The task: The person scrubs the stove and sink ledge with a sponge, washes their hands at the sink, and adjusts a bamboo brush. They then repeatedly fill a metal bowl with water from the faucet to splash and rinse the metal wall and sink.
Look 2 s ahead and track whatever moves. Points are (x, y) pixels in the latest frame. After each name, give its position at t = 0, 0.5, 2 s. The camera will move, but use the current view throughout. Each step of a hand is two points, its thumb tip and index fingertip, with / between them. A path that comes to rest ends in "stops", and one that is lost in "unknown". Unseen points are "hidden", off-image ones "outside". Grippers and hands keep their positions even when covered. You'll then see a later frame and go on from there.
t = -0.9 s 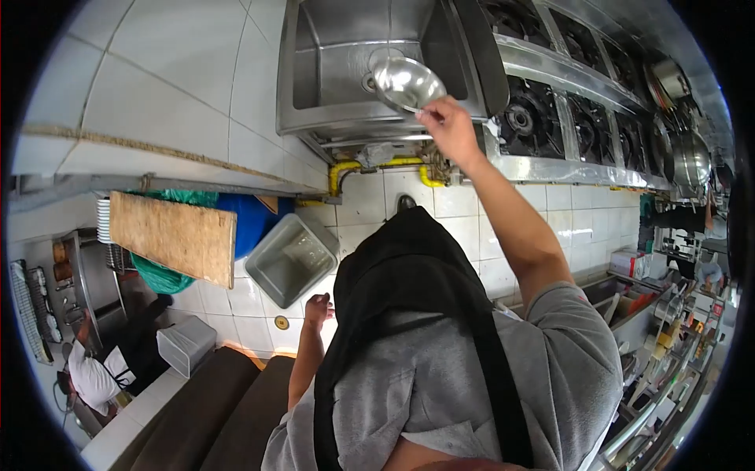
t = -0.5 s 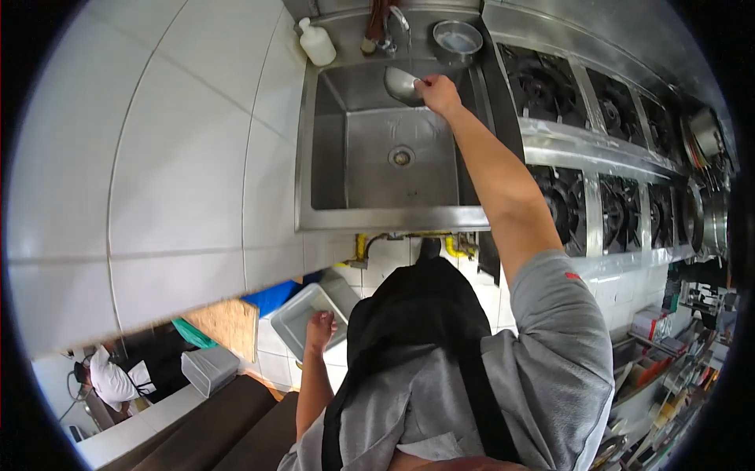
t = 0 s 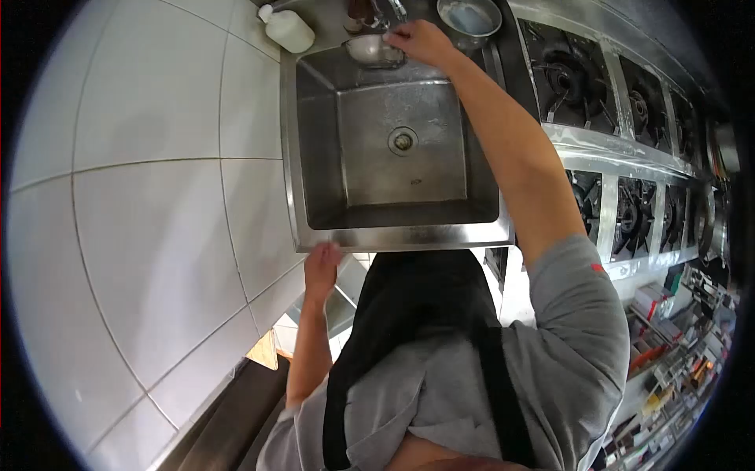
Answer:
shiny metal bowl: (373, 51) (402, 51) (422, 80)
left hand: (336, 246)/(338, 250) (386, 81)/(389, 85) (405, 45)/(406, 50)
right hand: (392, 43)/(402, 45) (423, 87)/(425, 76) (431, 121)/(437, 112)

